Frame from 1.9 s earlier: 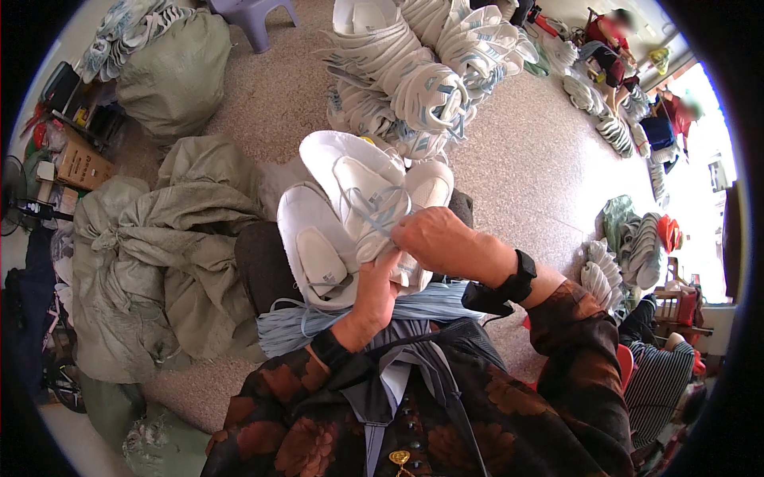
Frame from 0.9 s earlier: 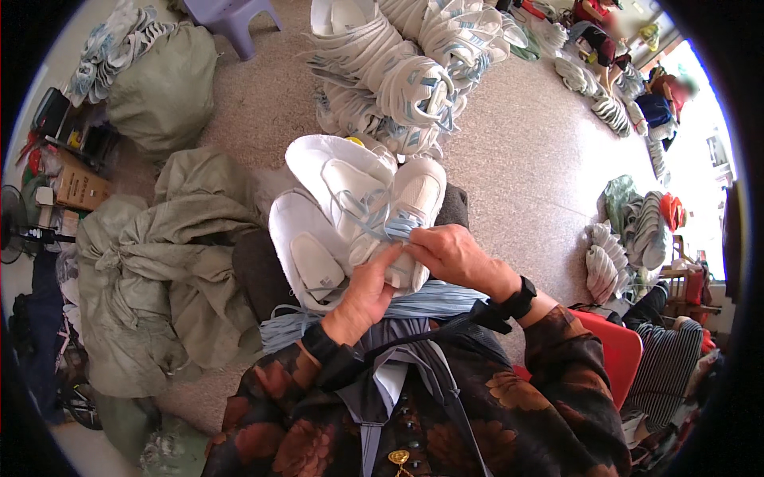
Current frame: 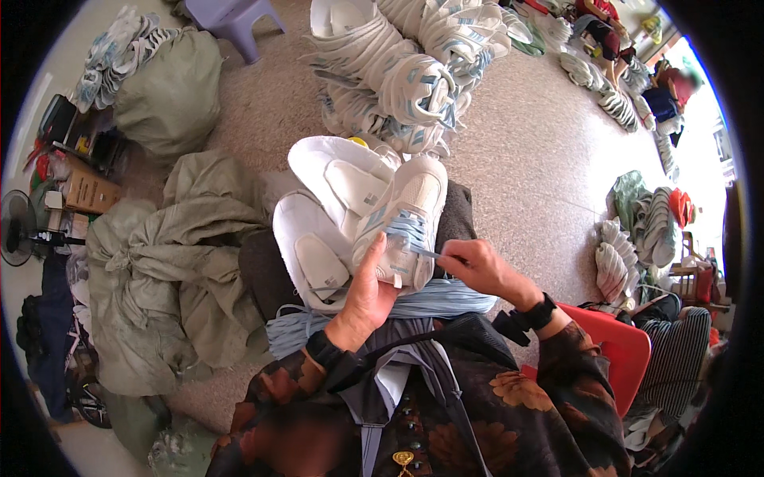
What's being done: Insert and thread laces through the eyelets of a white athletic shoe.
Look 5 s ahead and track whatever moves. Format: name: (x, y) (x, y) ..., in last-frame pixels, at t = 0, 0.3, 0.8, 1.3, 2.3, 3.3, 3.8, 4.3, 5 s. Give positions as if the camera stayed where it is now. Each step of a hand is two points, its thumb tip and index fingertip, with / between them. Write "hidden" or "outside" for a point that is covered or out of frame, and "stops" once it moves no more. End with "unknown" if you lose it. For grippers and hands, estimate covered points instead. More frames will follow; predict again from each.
light blue shoelace: (409, 233) (414, 240) (415, 242) (411, 235) (414, 246) (427, 245) (412, 242) (419, 250) (429, 247)
left hand: (378, 234)/(399, 229) (383, 227)/(399, 228) (395, 238)/(399, 233) (387, 299)/(399, 301) (378, 311)/(382, 294) (377, 271)/(391, 264) (379, 272)/(391, 264) (378, 271)/(390, 263) (375, 267)/(388, 258)
right hand: (443, 261)/(451, 264) (461, 282)/(467, 286) (472, 281)/(473, 285) (448, 239)/(445, 257) (480, 278)/(475, 279) (591, 222)/(585, 215) (432, 252)/(436, 252) (515, 239)/(503, 251) (681, 236)/(676, 231)

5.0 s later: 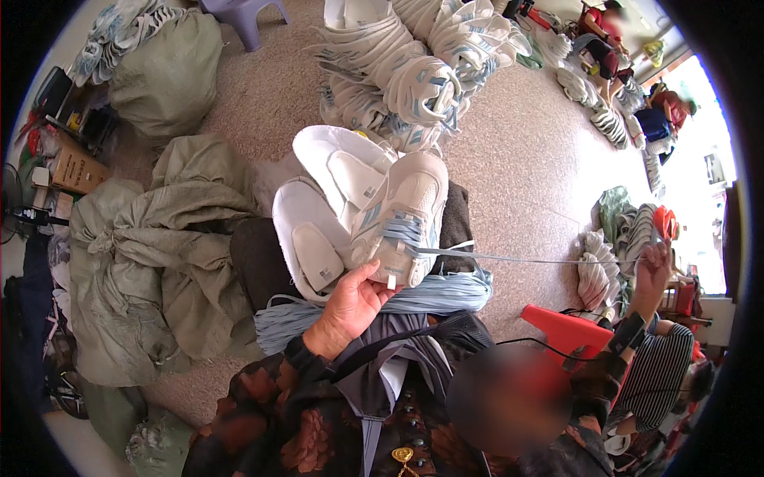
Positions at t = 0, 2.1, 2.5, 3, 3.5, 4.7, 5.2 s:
light blue shoelace: (419, 246) (402, 229) (405, 230) (390, 221) (390, 230) (404, 227) (400, 235)
left hand: (373, 260)/(384, 252) (384, 260)/(398, 249) (389, 261)/(400, 249) (389, 266)/(396, 256) (358, 232)/(368, 227) (374, 253)/(385, 237) (358, 243)/(364, 235)
right hand: (665, 247)/(660, 243) (420, 249)/(422, 248) (421, 252)/(423, 248) (392, 241)/(394, 235) (384, 232)/(385, 213) (418, 253)/(427, 236) (431, 263)/(436, 267)

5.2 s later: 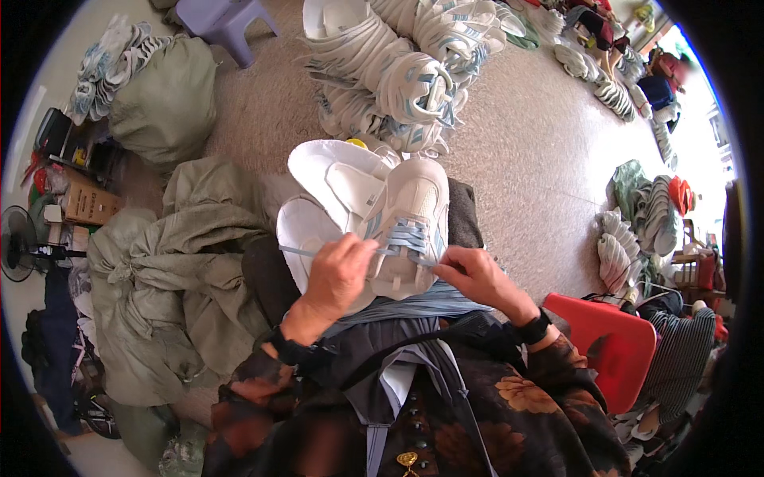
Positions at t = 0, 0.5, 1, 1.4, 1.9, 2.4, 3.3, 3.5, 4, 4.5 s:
left hand: (366, 253)/(371, 245) (193, 228)/(198, 226) (158, 221)/(157, 224) (360, 265)/(365, 267) (382, 243)/(380, 243) (381, 244)/(379, 243) (420, 286)/(419, 260) (420, 283)/(417, 257) (422, 279)/(422, 254) (418, 267)/(423, 256)
right hand: (442, 267)/(448, 271) (615, 210)/(610, 230) (645, 227)/(641, 232) (448, 272)/(443, 272) (445, 265)/(440, 265) (456, 262)/(451, 262) (448, 267)/(448, 262) (444, 270)/(444, 266) (445, 264)/(446, 260) (435, 265)/(441, 260)

